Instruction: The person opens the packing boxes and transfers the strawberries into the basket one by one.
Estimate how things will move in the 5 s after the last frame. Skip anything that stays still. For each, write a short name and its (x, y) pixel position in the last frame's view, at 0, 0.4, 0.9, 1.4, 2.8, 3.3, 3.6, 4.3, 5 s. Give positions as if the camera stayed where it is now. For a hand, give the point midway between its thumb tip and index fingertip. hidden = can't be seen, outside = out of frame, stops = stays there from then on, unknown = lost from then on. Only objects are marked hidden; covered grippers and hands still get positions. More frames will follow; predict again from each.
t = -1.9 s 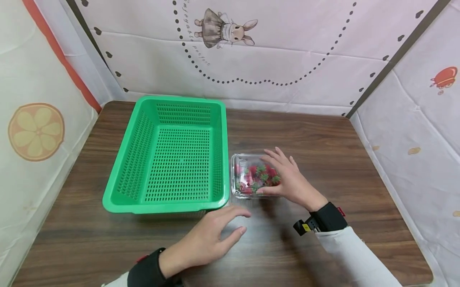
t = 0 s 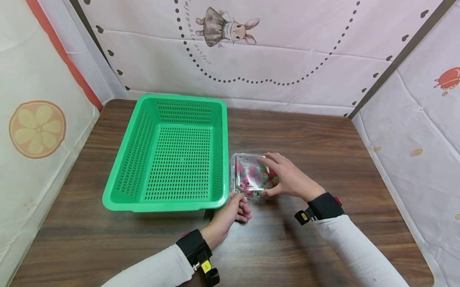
left hand: (236, 197) (235, 198) (234, 199) (235, 199) (239, 214) (133, 150) (104, 152) (118, 157) (118, 157)
right hand: (250, 176) (251, 175) (254, 170) (257, 172) (263, 166) (263, 166) (263, 166) (252, 165) (237, 185)

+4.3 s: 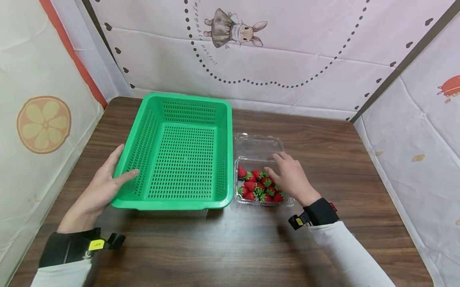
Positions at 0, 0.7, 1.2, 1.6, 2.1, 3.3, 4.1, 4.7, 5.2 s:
red strawberry: (250, 186) (249, 184) (251, 175) (243, 153) (200, 148) (189, 165) stops
right hand: (256, 166) (241, 186) (243, 175) (233, 156) (192, 152) (184, 161) (227, 157) (238, 173) (241, 183)

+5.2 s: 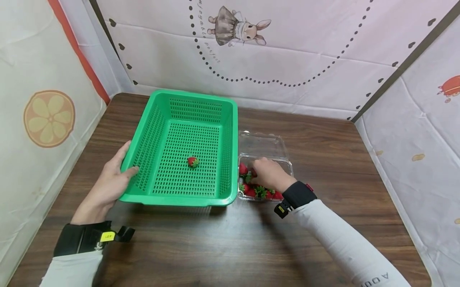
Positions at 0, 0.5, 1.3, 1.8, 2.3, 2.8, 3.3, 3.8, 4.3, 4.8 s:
red strawberry: (250, 175) (249, 176) (250, 161) (231, 154) (199, 161) (189, 175) (204, 194) stops
right hand: (242, 180) (244, 181) (236, 165) (221, 158) (189, 164) (184, 169) (183, 169) (186, 160) (231, 157) (234, 190)

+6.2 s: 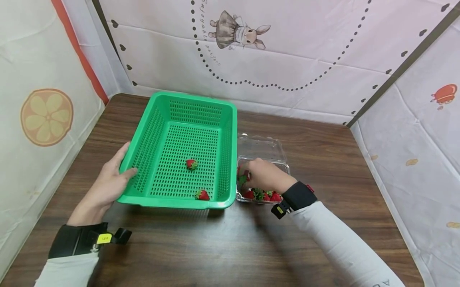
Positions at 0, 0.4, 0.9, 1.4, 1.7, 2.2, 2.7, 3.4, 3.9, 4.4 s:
red strawberry: (244, 178) (246, 166) (224, 158) (202, 164) (205, 175) (203, 171) (205, 173) (214, 183) stops
right hand: (231, 182) (234, 169) (212, 161) (195, 164) (192, 170) (189, 165) (189, 168) (211, 149) (234, 161) (235, 174)

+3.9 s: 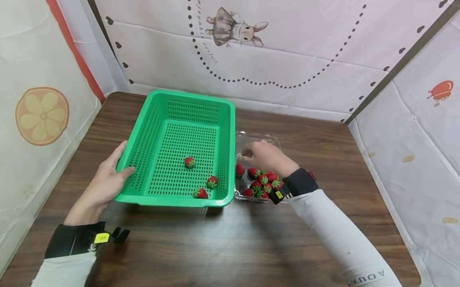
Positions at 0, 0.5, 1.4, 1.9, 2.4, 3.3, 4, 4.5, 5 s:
red strawberry: (239, 171) (240, 171) (242, 173) (247, 150) (226, 142) (195, 175) (193, 179) stops
right hand: (231, 159) (233, 172) (232, 176) (232, 157) (212, 147) (181, 173) (179, 180) (183, 166) (230, 168)

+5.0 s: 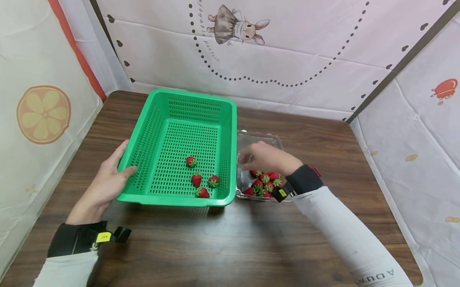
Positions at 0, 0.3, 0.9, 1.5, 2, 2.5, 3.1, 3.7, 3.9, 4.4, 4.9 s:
red strawberry: (249, 191) (249, 191) (247, 189) (245, 163) (231, 148) (208, 159) (194, 167) stops
right hand: (232, 167) (240, 185) (238, 190) (235, 169) (220, 155) (199, 164) (184, 169) (184, 170) (187, 163) (222, 149) (243, 170)

